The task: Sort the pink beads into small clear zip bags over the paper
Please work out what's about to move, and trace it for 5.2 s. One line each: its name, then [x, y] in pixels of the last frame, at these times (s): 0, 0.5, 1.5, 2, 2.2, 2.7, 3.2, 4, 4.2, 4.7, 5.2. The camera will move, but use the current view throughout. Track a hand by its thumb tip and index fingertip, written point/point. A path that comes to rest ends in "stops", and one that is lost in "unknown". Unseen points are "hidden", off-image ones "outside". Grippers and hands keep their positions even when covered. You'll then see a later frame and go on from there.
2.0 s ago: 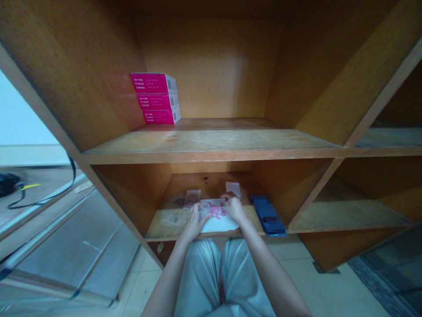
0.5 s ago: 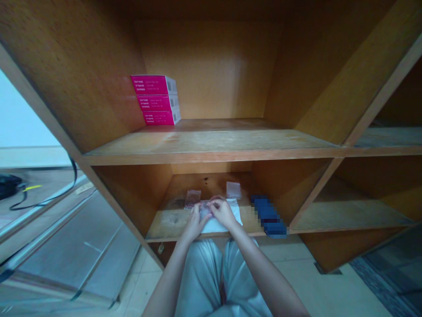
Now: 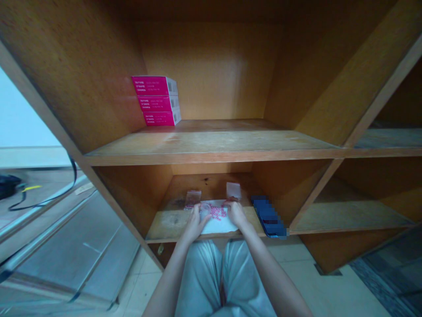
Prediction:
right hand: [230, 208]/[222, 206] [227, 206]/[225, 206] [228, 205]/[220, 205] [226, 205]/[223, 206] [226, 204]/[224, 205] [206, 207]/[204, 210] [219, 204]/[215, 204] unknown

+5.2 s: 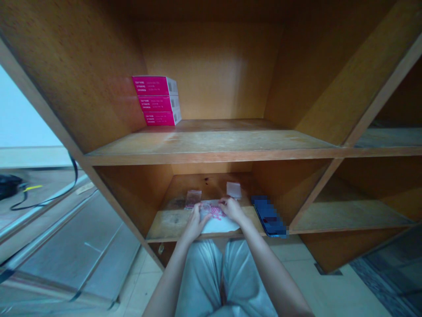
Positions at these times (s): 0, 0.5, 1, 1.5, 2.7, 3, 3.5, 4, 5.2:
small clear zip bag with pink beads: [204, 211] [203, 211] [204, 211] [203, 211] [200, 212] [202, 212] [200, 220] [201, 221] [204, 221]
left hand: [209, 215]/[204, 206] [209, 215]/[204, 206] [209, 215]/[204, 206] [208, 215]/[204, 206] [206, 214]/[199, 205] [209, 217]/[200, 205] [200, 209]/[202, 210] [198, 208]/[199, 208] [201, 212]/[202, 214]
right hand: [220, 204]/[217, 206] [225, 207]/[222, 209] [225, 207]/[222, 208] [223, 204]/[219, 204] [204, 211]/[205, 214] [208, 210]/[208, 215] [209, 209]/[207, 206] [206, 210]/[208, 213] [207, 209]/[207, 213]

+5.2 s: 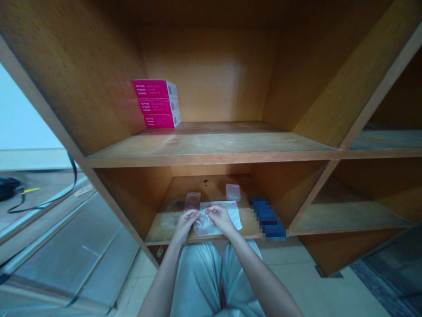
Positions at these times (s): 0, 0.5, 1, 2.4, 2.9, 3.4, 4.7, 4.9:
small clear zip bag with pink beads: [203, 223] [203, 224] [203, 224] [204, 222] [203, 213] [196, 204] [195, 200] [194, 199]
left hand: [200, 214]/[201, 216] [201, 214]/[202, 218] [202, 215]/[202, 217] [198, 212]/[201, 217] [199, 213]/[200, 216] [192, 206]/[193, 204] [189, 201]/[191, 199] [190, 201]/[191, 200]
right hand: [206, 211]/[207, 215] [205, 214]/[204, 217] [203, 214]/[204, 216] [208, 208]/[206, 219] [215, 203]/[212, 200] [228, 203]/[226, 210] [231, 202]/[228, 204] [231, 198]/[231, 194]

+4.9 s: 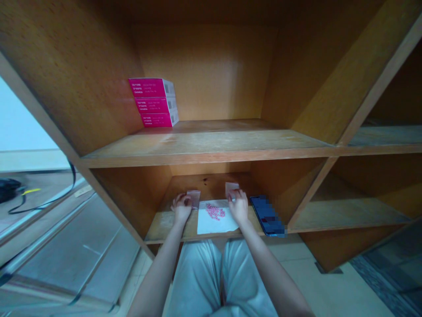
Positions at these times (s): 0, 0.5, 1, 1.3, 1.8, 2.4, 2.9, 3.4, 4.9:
small clear zip bag: [231, 188] [231, 188] [231, 189] [236, 177] [216, 200] [209, 208] [209, 217] [208, 217] [207, 213]
left hand: [189, 200]/[191, 199] [190, 200]/[191, 199] [189, 200]/[190, 199] [187, 198]/[188, 195] [207, 205]/[203, 202] [202, 206]/[198, 205] [205, 213]/[208, 215] [205, 210]/[205, 217] [203, 211]/[205, 212]
right hand: [230, 196]/[230, 193] [227, 194]/[230, 190] [235, 187]/[233, 184] [244, 183]/[240, 179] [232, 206]/[229, 199] [222, 218]/[218, 215] [214, 207]/[210, 210] [207, 214]/[207, 219] [211, 209]/[205, 210]

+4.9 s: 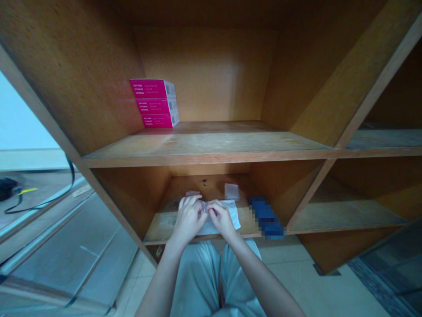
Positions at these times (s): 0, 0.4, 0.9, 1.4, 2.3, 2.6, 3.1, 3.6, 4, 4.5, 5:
left hand: [203, 212]/[204, 213] [207, 212]/[210, 206] [210, 223]/[212, 202] [211, 223]/[215, 206] [208, 217]/[204, 204] stops
right hand: [210, 210]/[204, 211] [207, 211]/[203, 217] [206, 212]/[204, 212] [207, 214]/[205, 214] [226, 206]/[223, 206] [225, 210]/[221, 210] [225, 208]/[221, 210] [213, 204]/[210, 206] [206, 209]/[204, 212] [208, 213]/[202, 214] [209, 210]/[204, 214]

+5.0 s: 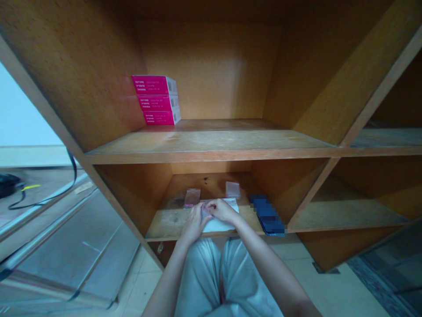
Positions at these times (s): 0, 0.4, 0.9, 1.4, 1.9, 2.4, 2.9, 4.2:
right hand: [211, 208]/[205, 212] [222, 204]/[218, 206] [221, 205]/[218, 207] [214, 200]/[213, 199] [215, 199]/[211, 201] [226, 208]/[220, 209] [223, 206]/[221, 209] [227, 209]/[221, 209]

